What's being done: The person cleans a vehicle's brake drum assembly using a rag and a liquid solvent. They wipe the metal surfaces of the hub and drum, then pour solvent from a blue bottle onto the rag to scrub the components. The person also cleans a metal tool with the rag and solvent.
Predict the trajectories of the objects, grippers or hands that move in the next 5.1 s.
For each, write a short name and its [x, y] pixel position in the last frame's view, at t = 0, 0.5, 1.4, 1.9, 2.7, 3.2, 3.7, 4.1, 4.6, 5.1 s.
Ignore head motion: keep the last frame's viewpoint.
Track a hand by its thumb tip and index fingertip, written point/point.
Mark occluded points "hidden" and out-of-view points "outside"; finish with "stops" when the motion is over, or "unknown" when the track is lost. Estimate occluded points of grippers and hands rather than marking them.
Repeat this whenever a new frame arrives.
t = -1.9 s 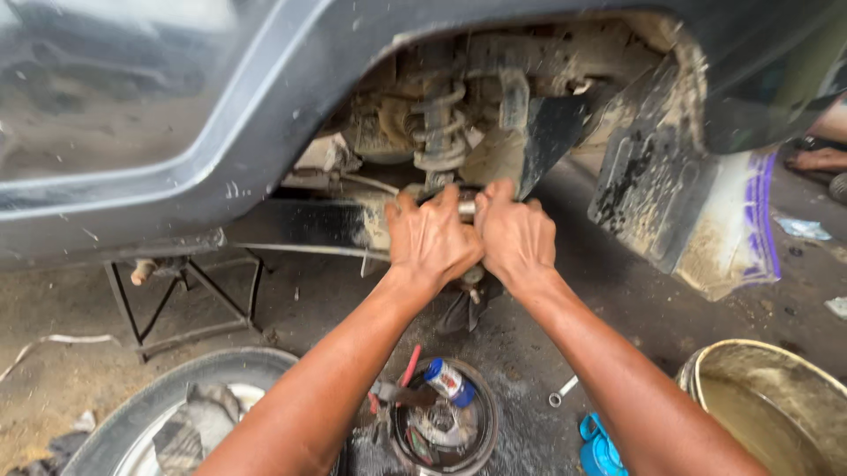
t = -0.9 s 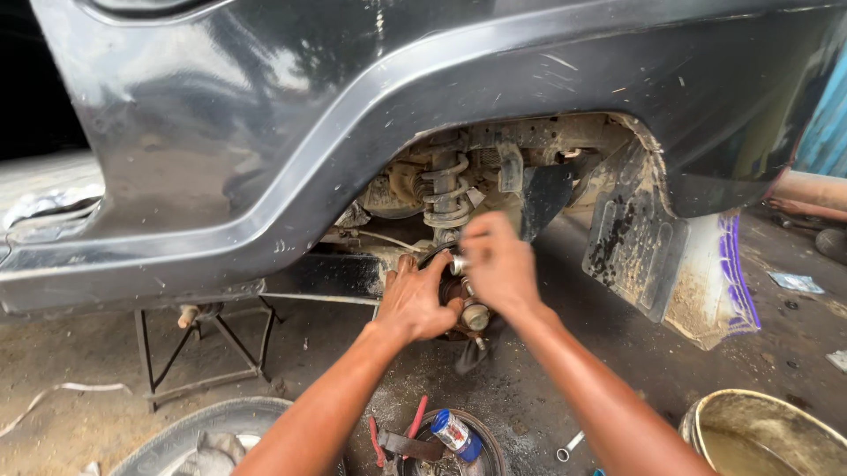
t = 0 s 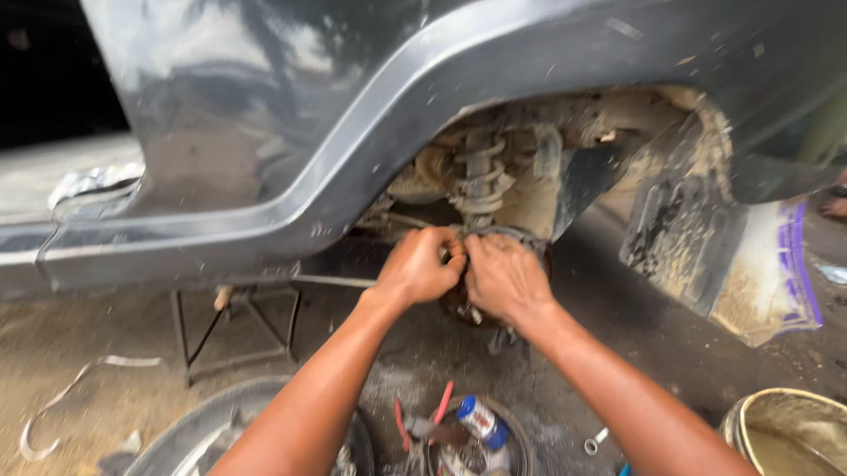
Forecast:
dark grey rag: [510, 284] [519, 276] [506, 303] [513, 311] [501, 320] [514, 316] [511, 323] [508, 320] [511, 323] [528, 317]
left hand: [459, 261]/[456, 256] [444, 257]/[444, 256] [464, 298]/[462, 245] [458, 292]/[467, 237] [463, 298]/[470, 253] [462, 287]/[472, 236] [460, 286]/[467, 254] [474, 274]/[484, 229] [484, 285]/[488, 232] [502, 273]/[485, 255]
right hand: [476, 266]/[476, 251] [483, 283]/[467, 271] [484, 254]/[483, 241] [483, 254]/[488, 235] [482, 249]/[484, 242] [509, 235]/[514, 229] [499, 254]/[493, 241] [486, 267]/[492, 232] [494, 254]/[512, 236] [560, 246]/[549, 252]

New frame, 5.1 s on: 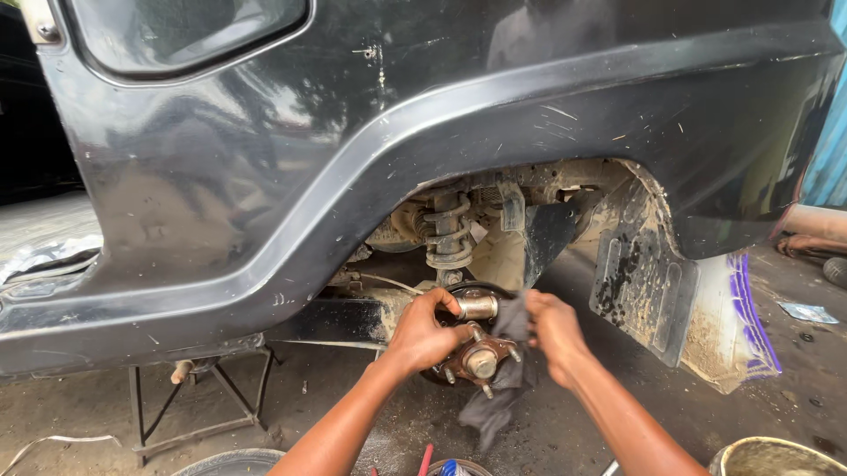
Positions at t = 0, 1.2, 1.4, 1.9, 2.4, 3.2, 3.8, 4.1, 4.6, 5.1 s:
dark grey rag: [500, 370] [517, 344] [506, 358] [501, 380] [478, 394] [489, 425] [390, 431] [401, 441] [402, 439] [415, 413]
left hand: [470, 329]/[452, 310] [487, 338]/[483, 344] [472, 352]/[449, 358] [461, 340]/[442, 342] [478, 342]/[466, 341] [454, 459]/[437, 411] [406, 403]/[407, 394] [422, 409]/[413, 398] [426, 398]/[418, 400] [430, 385]/[420, 388]
right hand: [526, 296]/[518, 302] [516, 280]/[515, 286] [522, 286]/[522, 291] [471, 306]/[474, 295] [485, 309]/[486, 293] [514, 387]/[516, 364] [427, 411]/[431, 390] [437, 417]/[439, 391] [439, 409]/[444, 381] [444, 394]/[450, 383]

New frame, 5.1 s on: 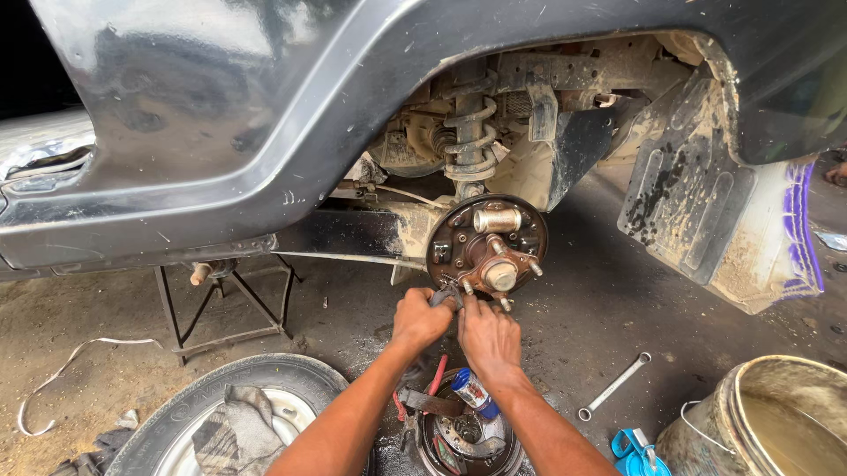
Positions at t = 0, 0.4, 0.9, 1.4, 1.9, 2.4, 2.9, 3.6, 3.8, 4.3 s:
dark grey rag: [434, 324] [426, 326] [426, 301] [432, 286] [438, 290] [468, 324] [450, 298] [448, 306] [441, 316] [460, 314]
left hand: [450, 299]/[439, 302] [447, 295]/[428, 302] [440, 279]/[420, 289] [446, 273]/[422, 278] [441, 274]/[421, 286] [467, 293]/[462, 311] [444, 278]/[436, 295] [440, 286]/[433, 305] [444, 293]/[438, 311] [463, 307]/[448, 319]
right hand: [463, 308]/[469, 299] [467, 316]/[469, 301] [461, 313]/[459, 295] [454, 305]/[456, 289] [453, 325]/[451, 289] [534, 339]/[508, 301] [499, 335]/[485, 306] [497, 333]/[475, 300] [494, 333]/[475, 308] [502, 312]/[511, 302]

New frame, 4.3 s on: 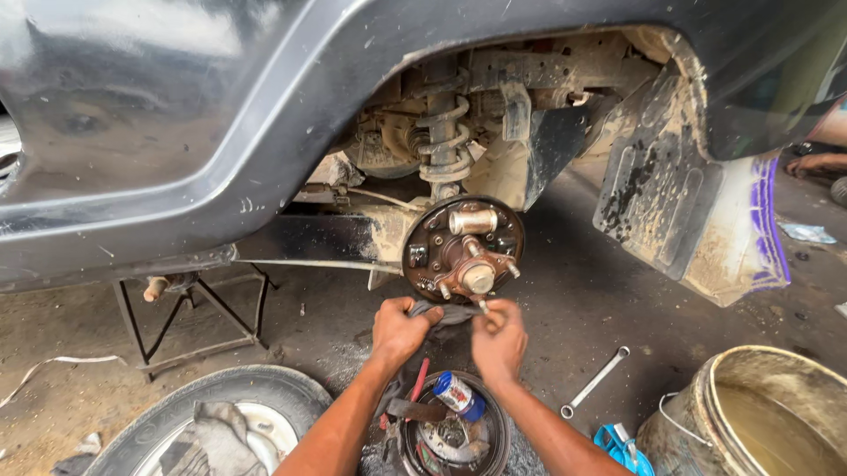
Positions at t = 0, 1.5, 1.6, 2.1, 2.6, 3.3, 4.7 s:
dark grey rag: [437, 316] [471, 333] [467, 357] [440, 313] [449, 310] [439, 343] [446, 425]
left hand: [439, 310]/[424, 322] [477, 348]/[465, 316] [459, 341]/[461, 316] [447, 338]/[443, 336] [458, 329]/[458, 330] [484, 336]/[473, 326] [449, 386]/[449, 374]
right hand: [479, 313]/[488, 303] [507, 347]/[503, 339] [512, 346]/[509, 337] [509, 348]/[508, 341] [493, 332]/[491, 325] [494, 336]/[497, 335] [486, 407]/[488, 396]

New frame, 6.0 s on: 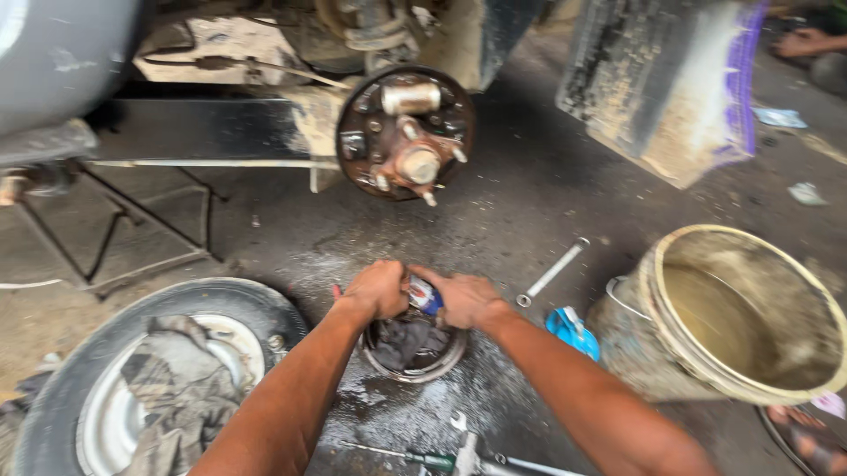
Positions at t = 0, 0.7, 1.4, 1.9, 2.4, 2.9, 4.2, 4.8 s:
small blue bottle with white label: [423, 295] [598, 251] [652, 244] [697, 238] [489, 100] [534, 108] [489, 91] [707, 280]
left hand: [400, 298]/[399, 291] [480, 272]/[482, 273] [415, 236]/[422, 234] [427, 145]/[426, 127] [418, 94]/[434, 89] [422, 90]/[429, 64] [421, 116]/[403, 126] [389, 213]/[381, 204]
right hand: [445, 319]/[417, 270] [583, 240]/[605, 226] [638, 284]/[634, 285] [673, 217]/[722, 223] [439, 80]/[463, 53] [471, 94]/[507, 77] [425, 89]/[440, 45] [668, 248]/[686, 254]

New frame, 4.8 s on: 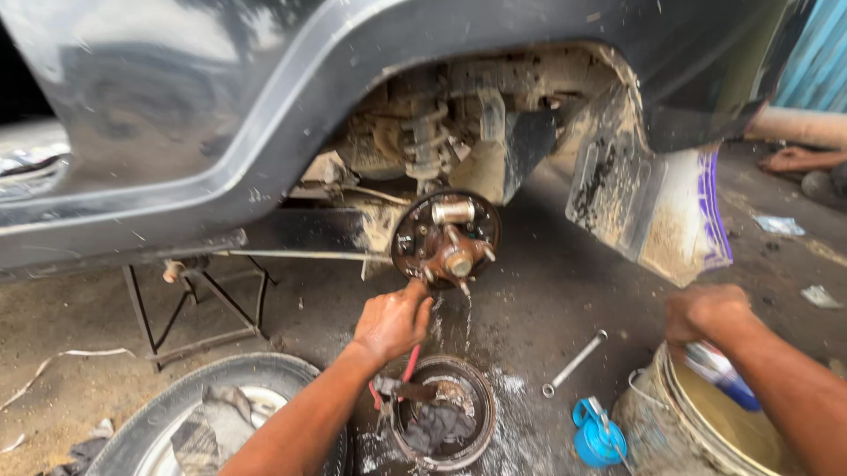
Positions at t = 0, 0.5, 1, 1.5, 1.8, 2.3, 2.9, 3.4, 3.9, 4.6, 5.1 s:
small blue bottle with white label: [721, 374] [698, 343] [673, 310] [500, 199] [525, 226] [520, 169] [562, 306] [755, 440] [696, 353] [515, 406] [501, 423]
left hand: [428, 302]/[421, 294] [446, 362]/[427, 362] [443, 235]/[432, 222] [462, 238]/[457, 192] [423, 249]/[420, 224] [451, 246]/[454, 197] [406, 336]/[418, 300] [392, 387]/[397, 376] [397, 403]/[411, 369] [393, 377]/[384, 404] [398, 373]/[389, 392]
right hand: [678, 341]/[696, 348] [668, 392]/[673, 391] [650, 289]/[678, 285] [451, 188]/[472, 162] [506, 212]/[532, 204] [483, 192]/[483, 176] [548, 291]/[576, 293] [695, 397]/[689, 392] [693, 339]/[718, 343] [523, 416]/[528, 415] [497, 433]/[509, 416]

